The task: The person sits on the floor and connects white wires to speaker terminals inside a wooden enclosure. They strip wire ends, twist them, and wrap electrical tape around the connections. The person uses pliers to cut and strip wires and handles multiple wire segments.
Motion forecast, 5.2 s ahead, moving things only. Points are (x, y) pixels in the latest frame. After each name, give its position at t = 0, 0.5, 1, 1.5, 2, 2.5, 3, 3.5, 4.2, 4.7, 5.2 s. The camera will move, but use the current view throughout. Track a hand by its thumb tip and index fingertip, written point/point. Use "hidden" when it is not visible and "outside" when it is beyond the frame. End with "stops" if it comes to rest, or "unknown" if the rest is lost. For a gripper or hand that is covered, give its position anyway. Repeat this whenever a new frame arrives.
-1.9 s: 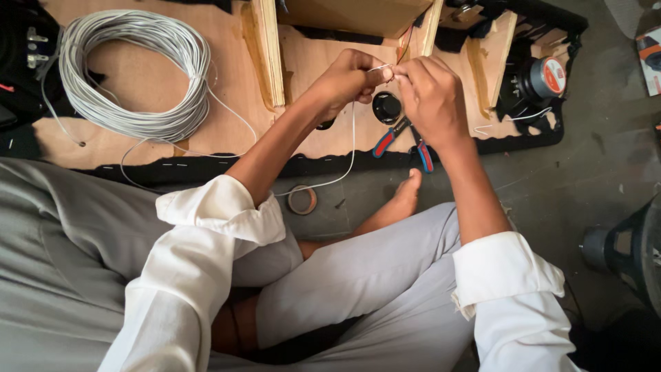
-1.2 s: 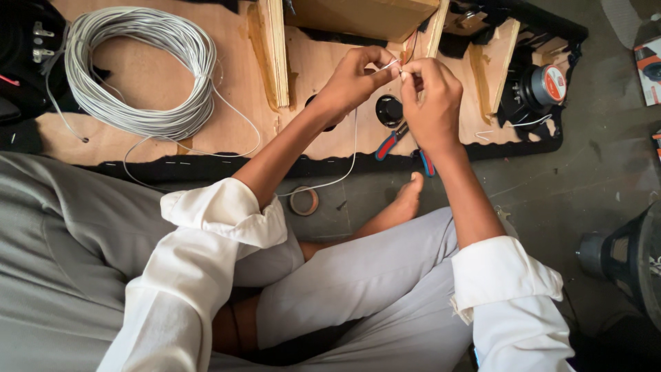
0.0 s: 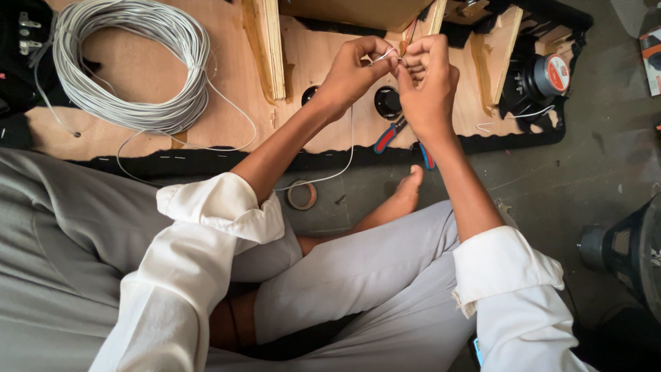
left hand: (396, 61)/(395, 63) (397, 60)/(397, 62) (393, 71)/(390, 64) (391, 67)/(389, 63) (391, 66)/(386, 61) (383, 71)/(383, 64) (379, 75)/(387, 69) (378, 68)/(380, 64) (381, 70)/(383, 65) stops
right hand: (399, 63)/(414, 50) (403, 60)/(409, 57) (402, 75)/(406, 72) (409, 79)/(409, 71) (402, 75)/(406, 70) (403, 76)/(403, 67) (394, 75)/(388, 80) (391, 73)/(395, 78) (396, 71)/(398, 69) (397, 80)/(402, 83) (399, 84)/(406, 75)

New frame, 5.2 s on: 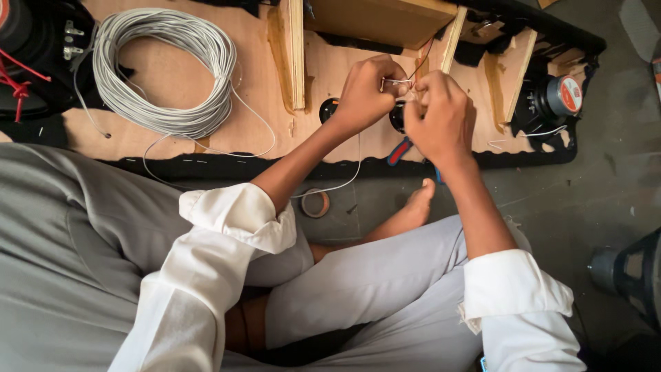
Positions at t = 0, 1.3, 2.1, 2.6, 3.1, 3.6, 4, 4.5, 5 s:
right hand: (417, 101)/(424, 93) (406, 94)/(411, 96) (407, 98)/(413, 93) (411, 99)/(419, 94) (419, 96)/(412, 108) (418, 97)/(421, 91) (414, 95)/(421, 96) (411, 93)/(420, 89) (414, 95)/(407, 102)

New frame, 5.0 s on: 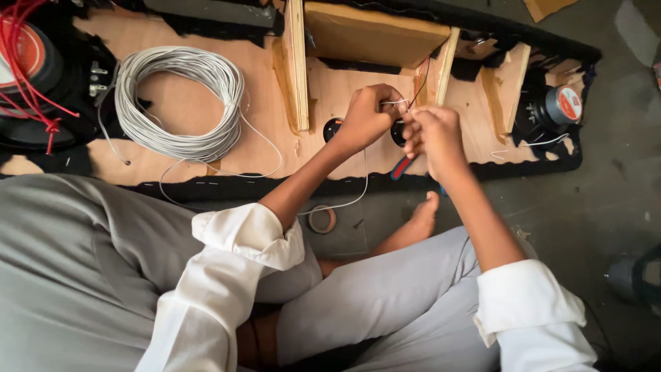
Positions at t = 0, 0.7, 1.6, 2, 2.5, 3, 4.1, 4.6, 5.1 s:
loose white wire: (367, 169) (365, 170) (369, 170) (368, 170) (377, 170) (370, 172) (400, 209) (420, 209) (420, 209)
red and black wire: (426, 79) (424, 80) (428, 79) (426, 78) (426, 80) (423, 85) (450, 113) stops
black electrical tape roll: (322, 219) (322, 219) (322, 219) (322, 219) (322, 219) (322, 219) (350, 258) (414, 160) (416, 159)
left hand: (400, 106)/(399, 104) (399, 107)/(399, 105) (400, 104)/(397, 105) (403, 105)/(398, 110) (397, 107)/(403, 112) (389, 103)/(397, 110) (370, 146)/(367, 140) (401, 131)/(406, 155) (412, 159)/(408, 146)
right hand: (414, 112)/(408, 119) (412, 114)/(406, 119) (413, 114)/(412, 111) (415, 106)/(415, 107) (412, 109)/(413, 111) (409, 115)/(407, 110) (363, 266)/(356, 252) (442, 173)/(427, 153) (420, 166)/(420, 150)

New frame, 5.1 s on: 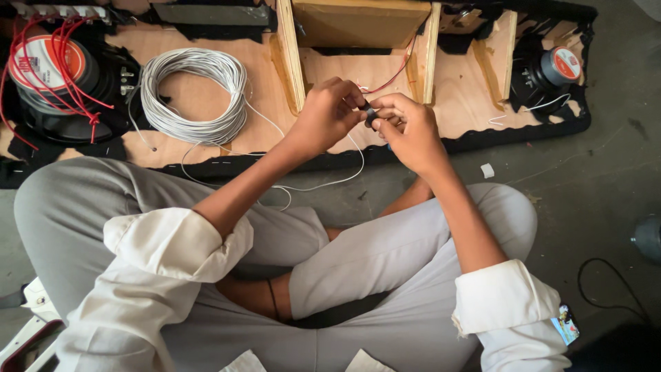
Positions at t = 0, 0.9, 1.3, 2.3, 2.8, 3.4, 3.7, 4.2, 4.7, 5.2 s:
black electrical tape roll: (370, 116) (361, 113) (367, 91) (373, 122) (365, 113) (360, 120) (360, 111) (368, 123) (372, 136) (372, 128)
left hand: (362, 114)/(357, 103) (350, 112)/(339, 105) (348, 89)/(359, 131) (355, 128)/(341, 141) (349, 92)/(340, 114) (342, 122)/(340, 124) (346, 119)/(349, 115) (353, 133)/(343, 76) (345, 127)/(351, 125) (341, 114)/(346, 65)
right hand: (376, 123)/(374, 107) (361, 126)/(373, 103) (375, 112)/(383, 90) (385, 123)/(382, 110) (384, 112)/(378, 96) (358, 137)/(364, 106) (371, 122)/(360, 92) (372, 121)/(370, 122) (363, 135)/(366, 133) (370, 134)/(371, 102)

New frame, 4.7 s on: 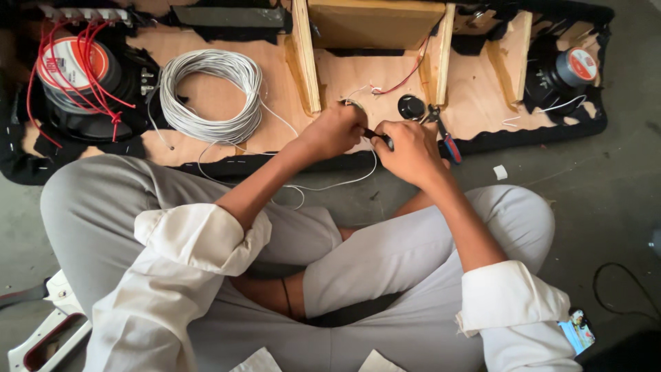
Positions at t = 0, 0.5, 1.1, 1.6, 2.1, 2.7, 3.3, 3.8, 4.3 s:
loose white wire: (374, 154) (374, 154) (374, 154) (374, 154) (374, 154) (374, 154) (374, 154) (372, 130) (365, 112)
red and black wire: (415, 69) (415, 69) (415, 69) (415, 69) (415, 69) (415, 69) (415, 69) (400, 53) (411, 17)
black electrical tape roll: (384, 139) (384, 132) (381, 131) (383, 132) (404, 116) (400, 121) (396, 125) (390, 114) (390, 114)
short strip of black tape: hidden hidden hidden hidden hidden (377, 88) (387, 96) (411, 49) (404, 22)
left hand: (357, 130)/(363, 128) (353, 118)/(359, 69) (365, 137)/(369, 131) (365, 132)/(366, 127) (387, 141)/(392, 129) (374, 111)/(385, 75) (368, 126)/(371, 87) (358, 66)/(356, 62) (378, 63)/(380, 63)
right hand: (375, 139)/(378, 137) (382, 138)/(384, 106) (377, 135)/(376, 116) (389, 131)/(380, 130) (405, 104)/(406, 110) (397, 116)/(399, 96) (390, 103)/(393, 110) (408, 64)/(415, 42) (394, 59)/(407, 20)

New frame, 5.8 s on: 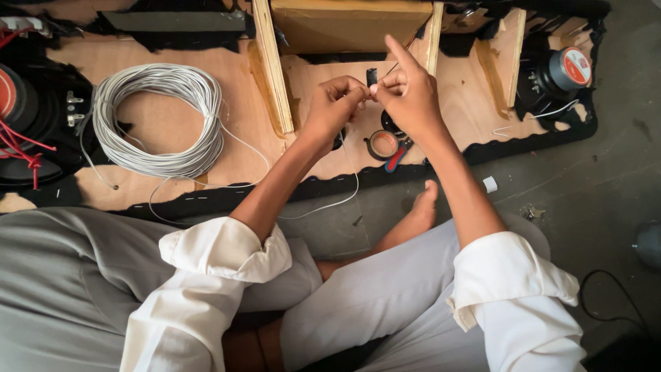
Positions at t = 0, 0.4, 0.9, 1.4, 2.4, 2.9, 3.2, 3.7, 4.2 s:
red and black wire: (393, 67) (403, 49) (400, 49) (400, 52) (394, 56) (397, 53) (397, 54) (405, 52) (388, 60)
short strip of black tape: (372, 77) (372, 91) (372, 99) (381, 86) (380, 88) (380, 89) (381, 79) (388, 77) (386, 75)
left hand: (367, 89)/(366, 98) (360, 83)/(362, 94) (370, 85)/(361, 99) (373, 80)/(371, 90) (372, 84)/(368, 87) (372, 80)/(368, 95) (368, 79)/(369, 84) (386, 86)/(382, 96) (372, 80)/(375, 85)
right hand: (377, 89)/(383, 48) (377, 88)/(376, 84) (374, 110)/(375, 78) (389, 75)/(390, 77) (384, 90)/(388, 86) (378, 94)/(382, 77) (392, 73)/(392, 73) (396, 62)/(395, 68) (398, 64)/(390, 51)

